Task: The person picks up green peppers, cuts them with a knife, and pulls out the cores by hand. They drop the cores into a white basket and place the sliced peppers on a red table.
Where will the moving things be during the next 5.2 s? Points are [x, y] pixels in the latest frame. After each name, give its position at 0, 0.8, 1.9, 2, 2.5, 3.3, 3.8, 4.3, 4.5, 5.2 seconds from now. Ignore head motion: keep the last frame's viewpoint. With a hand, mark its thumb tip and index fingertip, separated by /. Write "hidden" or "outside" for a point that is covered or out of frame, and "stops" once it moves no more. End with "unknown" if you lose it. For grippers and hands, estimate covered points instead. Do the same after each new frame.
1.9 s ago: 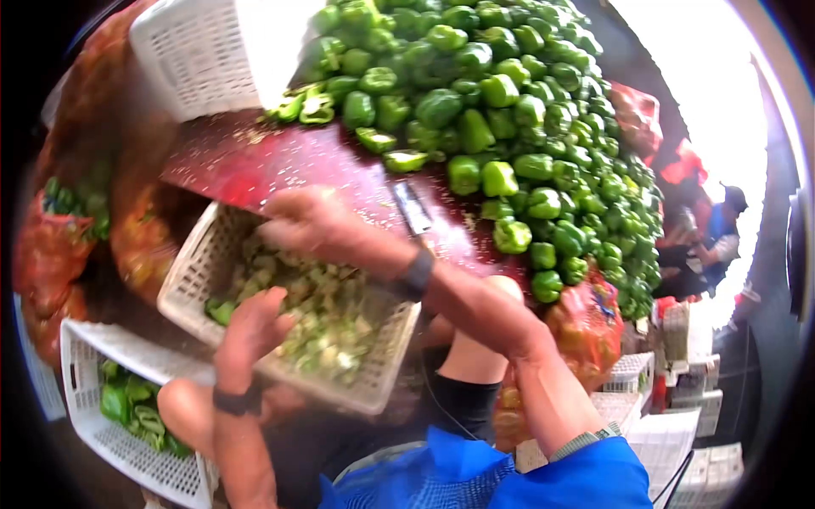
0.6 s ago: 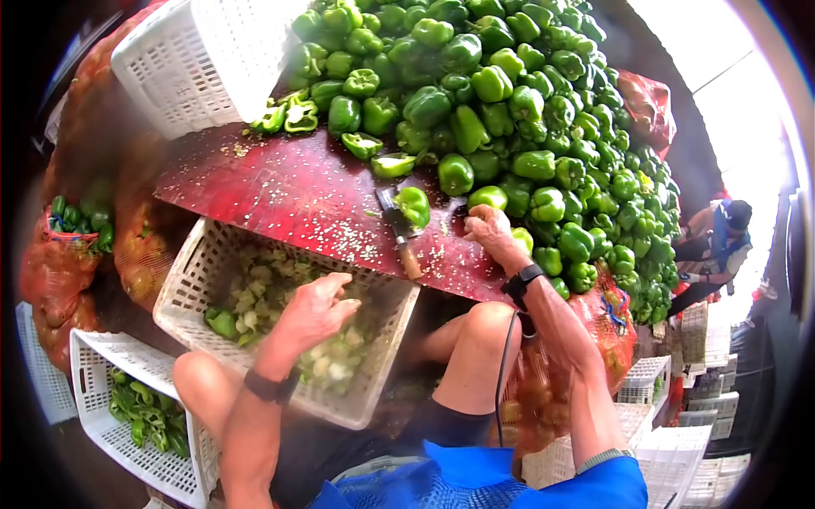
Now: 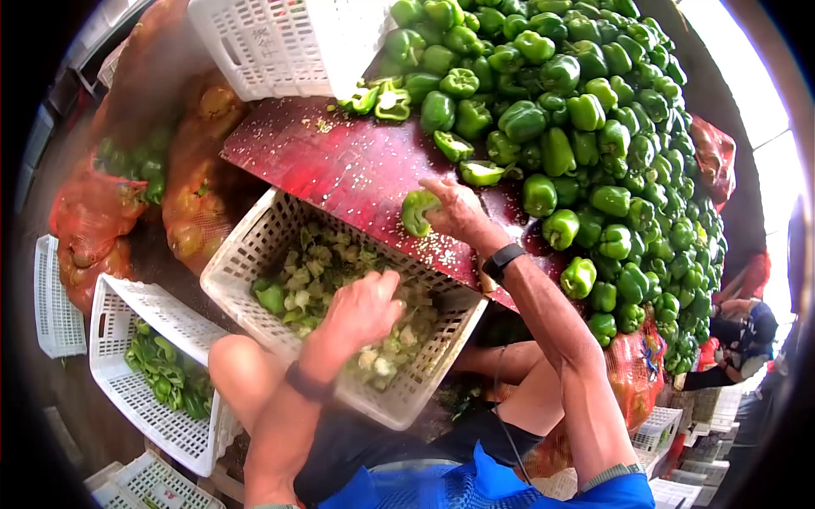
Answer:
green pepper half: [419, 211] [351, 259] [359, 263] [361, 263] [352, 262] [304, 268] [386, 205] [389, 224] [231, 254] hidden
left hand: [395, 302]/[391, 277] [351, 254]/[347, 245] [356, 258]/[351, 253] [356, 260]/[354, 254] [349, 261]/[348, 249] [282, 246]/[302, 220] [329, 247]/[309, 216] [324, 314]/[319, 324] [338, 332]/[338, 326] [352, 331]/[352, 307]
right hand: [434, 208]/[421, 180] [361, 267]/[364, 263] [358, 271]/[368, 259] [359, 273]/[367, 256] [362, 277]/[369, 235] [378, 253]/[383, 271] [379, 204]/[403, 177] [384, 228]/[404, 206] [240, 265]/[248, 244] [575, 250]/[590, 259]

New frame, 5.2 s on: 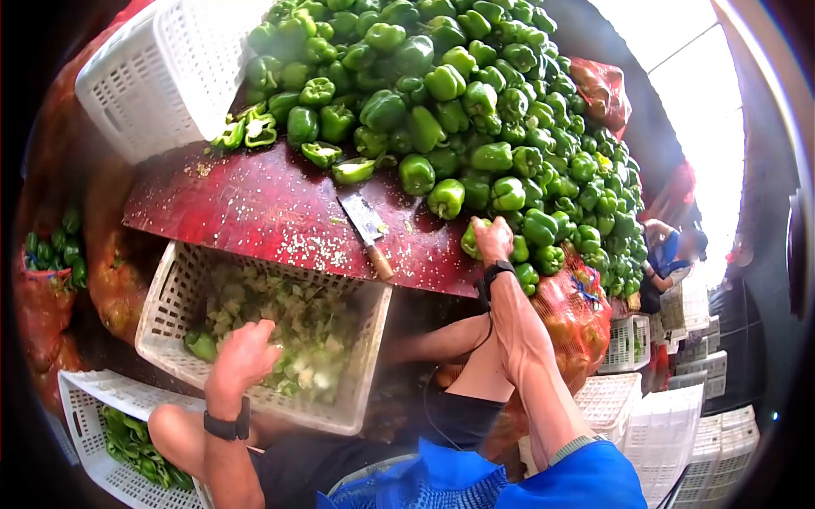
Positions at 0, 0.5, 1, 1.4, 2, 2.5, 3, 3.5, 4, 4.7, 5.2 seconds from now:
cleaver with wooden handle: [367, 232] [367, 232] [367, 232] [365, 219] [352, 233] [323, 228] [376, 232] [478, 210] [451, 222] [410, 242] [385, 217]
light green bell pepper: [476, 239] [407, 223] [312, 230] [322, 227] [326, 229] [307, 237] [307, 222] [265, 201] stops
green bell pepper: [446, 199] [446, 199] [446, 199] [446, 199] [446, 199] [446, 199] [446, 199] [446, 199] [439, 196] [374, 227] [378, 213]
left hand: [274, 347]/[268, 325] [298, 329]/[293, 307] [291, 289]/[277, 256] [314, 220]/[300, 199] [317, 222]/[305, 216] [300, 230]/[292, 220] [304, 230]/[288, 198] [343, 179]/[339, 160] [437, 195]/[433, 179] [369, 224]/[357, 206] [368, 210]/[360, 200]
right hand: [473, 215]/[492, 219] [401, 212]/[414, 199] [335, 219]/[349, 199] [372, 250]/[383, 244] [375, 264]/[379, 272] [333, 255]/[341, 262] [378, 251]/[380, 261] [473, 232]/[474, 237] [454, 242]/[450, 252] [429, 273]/[429, 281] [392, 240]/[397, 251]

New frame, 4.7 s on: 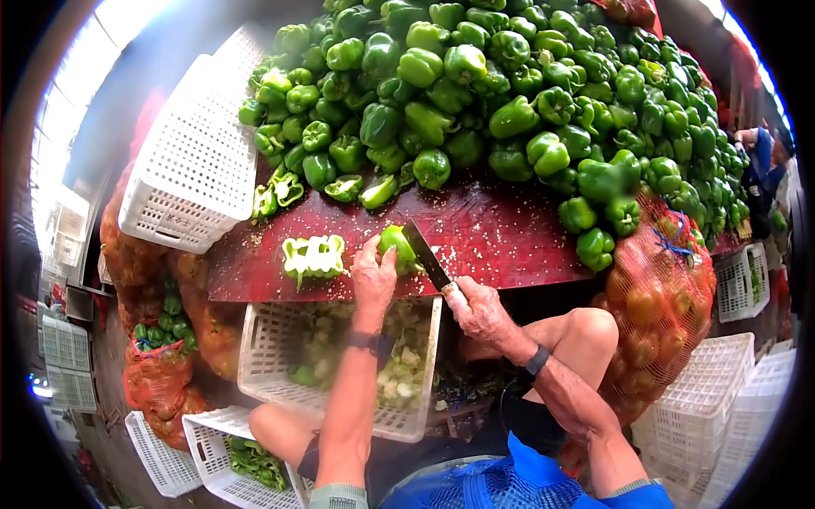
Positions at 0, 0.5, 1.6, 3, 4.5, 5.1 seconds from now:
cleaver with wooden handle: [428, 257] [403, 237] [429, 230] [430, 253] [421, 243] [475, 217]
green bell pepper: [400, 248] [402, 232] [423, 231] [424, 220] [424, 238] [349, 235]
left hand: [392, 248]/[377, 234] [388, 234]/[381, 225] [403, 219]/[403, 204] [424, 224]/[412, 199] [403, 244]/[396, 229] [337, 236]/[327, 218]
right hand: [450, 287]/[455, 294] [411, 260]/[424, 268] [440, 246]/[450, 265] [440, 263]/[448, 275] [430, 265]/[440, 270] [475, 253]/[474, 252]

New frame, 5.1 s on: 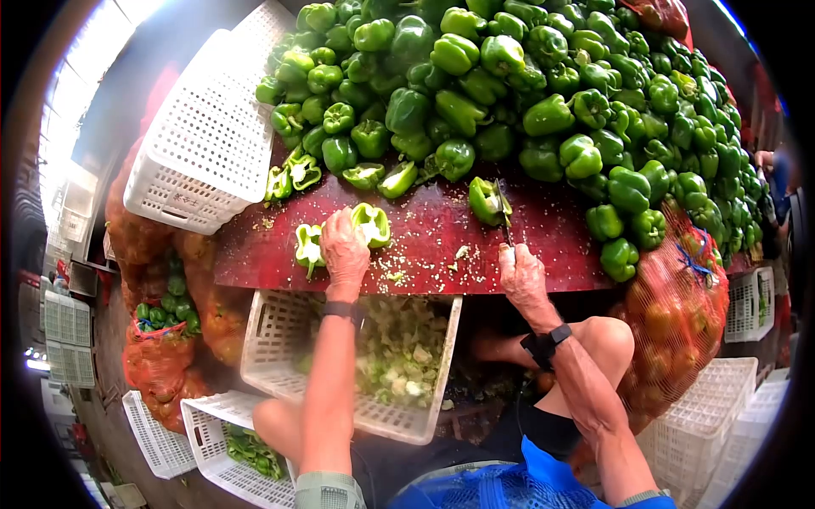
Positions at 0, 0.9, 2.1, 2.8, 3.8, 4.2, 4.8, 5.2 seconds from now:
cleaver with wooden handle: [504, 216] [492, 187] [480, 216] [520, 217] [648, 207] [615, 244] [543, 219] [517, 254]
green bell pepper: [453, 159] [462, 167] [473, 219] [445, 233] stops
green bell pepper: [628, 188] [628, 188] [628, 188] [628, 188] [628, 188] [577, 204] [504, 187] [480, 227]
left hand: [356, 226]/[347, 206] [461, 175]/[453, 151] [463, 217]/[459, 206] [434, 238]/[428, 214] [546, 237]/[539, 211] [521, 217]/[515, 200] [497, 183]/[495, 163] [485, 221]/[480, 201]
right hand: [501, 254]/[500, 253] [495, 213]/[504, 233] [493, 252]/[496, 253] [521, 262]/[521, 262] [642, 238]/[640, 234] [614, 277]/[609, 288] [541, 246]/[538, 251] [513, 281]/[517, 281]

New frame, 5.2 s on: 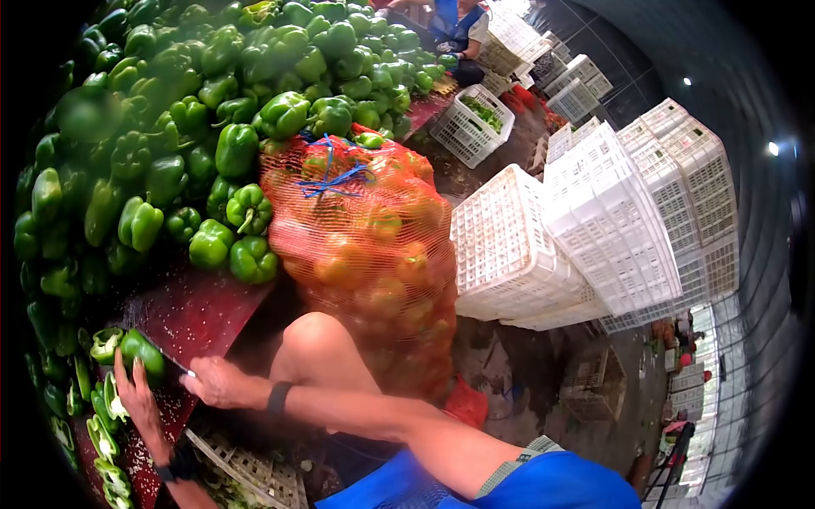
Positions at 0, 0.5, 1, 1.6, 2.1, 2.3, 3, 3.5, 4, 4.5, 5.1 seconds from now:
cleaver with wooden handle: [169, 359] [165, 369] [148, 360] [185, 279] [203, 256] [178, 311] [185, 335] [176, 356] [159, 350] [159, 280] [149, 286]
green bell pepper: [141, 356] [149, 365] [149, 365] [143, 378] [148, 422] stops
green bell pepper: [211, 243] [211, 243] [211, 243] [211, 243] [199, 263] [182, 298] [163, 365] [162, 359] [157, 356] [173, 333] [173, 333]
green bell pepper: [140, 223] [140, 223] [140, 223] [140, 223] [140, 223] [140, 223] [140, 223] [140, 223] [140, 223] [143, 297] [147, 297]
left hand: [132, 358]/[118, 341] [139, 373]/[122, 368] [140, 377]/[122, 370] [140, 387]/[116, 371] [149, 353]/[140, 340] [152, 340]/[138, 325] [149, 370]/[136, 365] [147, 368]/[138, 366] [146, 372]/[138, 370] [138, 309]/[120, 308] [138, 310]/[128, 312]
right hand: [189, 382]/[193, 377] [189, 396]/[203, 396] [164, 381]/[181, 387] [209, 330]/[208, 322] [223, 322]/[218, 306] [203, 350]/[213, 349] [209, 374]/[210, 371] [212, 392]/[208, 378] [187, 377]/[185, 373] [186, 304]/[183, 303] [172, 292]/[174, 289]

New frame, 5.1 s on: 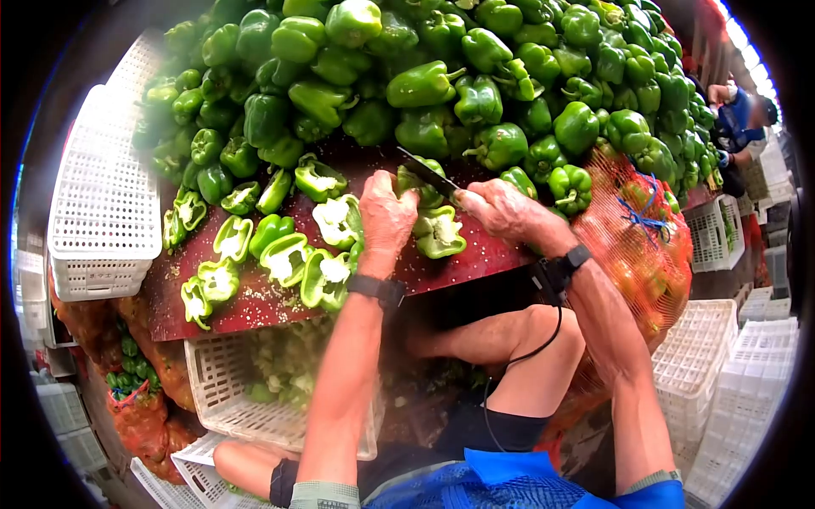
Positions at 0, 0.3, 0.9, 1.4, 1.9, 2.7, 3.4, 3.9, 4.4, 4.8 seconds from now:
cleaver with wooden handle: [430, 176] [428, 178] [520, 114] [520, 140] stops
green bell pepper: [438, 233] [438, 233] [460, 256] [439, 272] [308, 405] [292, 424] [301, 429] [282, 435] [270, 437] [232, 321]
green bell pepper: [420, 182] [410, 199] stops
left hand: [409, 187]/[395, 180] [394, 206]/[390, 188] [453, 258]/[444, 227] [436, 266]/[423, 253] [292, 390]/[293, 383] [268, 414]/[279, 409] [272, 415]/[283, 412] [260, 419]/[262, 417] [239, 424]/[252, 406] [260, 396]/[271, 387]
right hand: [468, 201]/[467, 199] [451, 208]/[450, 203] [525, 155]/[539, 152] [450, 254]/[453, 256] [318, 417]/[330, 396] [297, 429]/[282, 406] [300, 428]/[292, 408] [283, 426]/[268, 412] [261, 439]/[262, 431] [252, 330]/[238, 319]

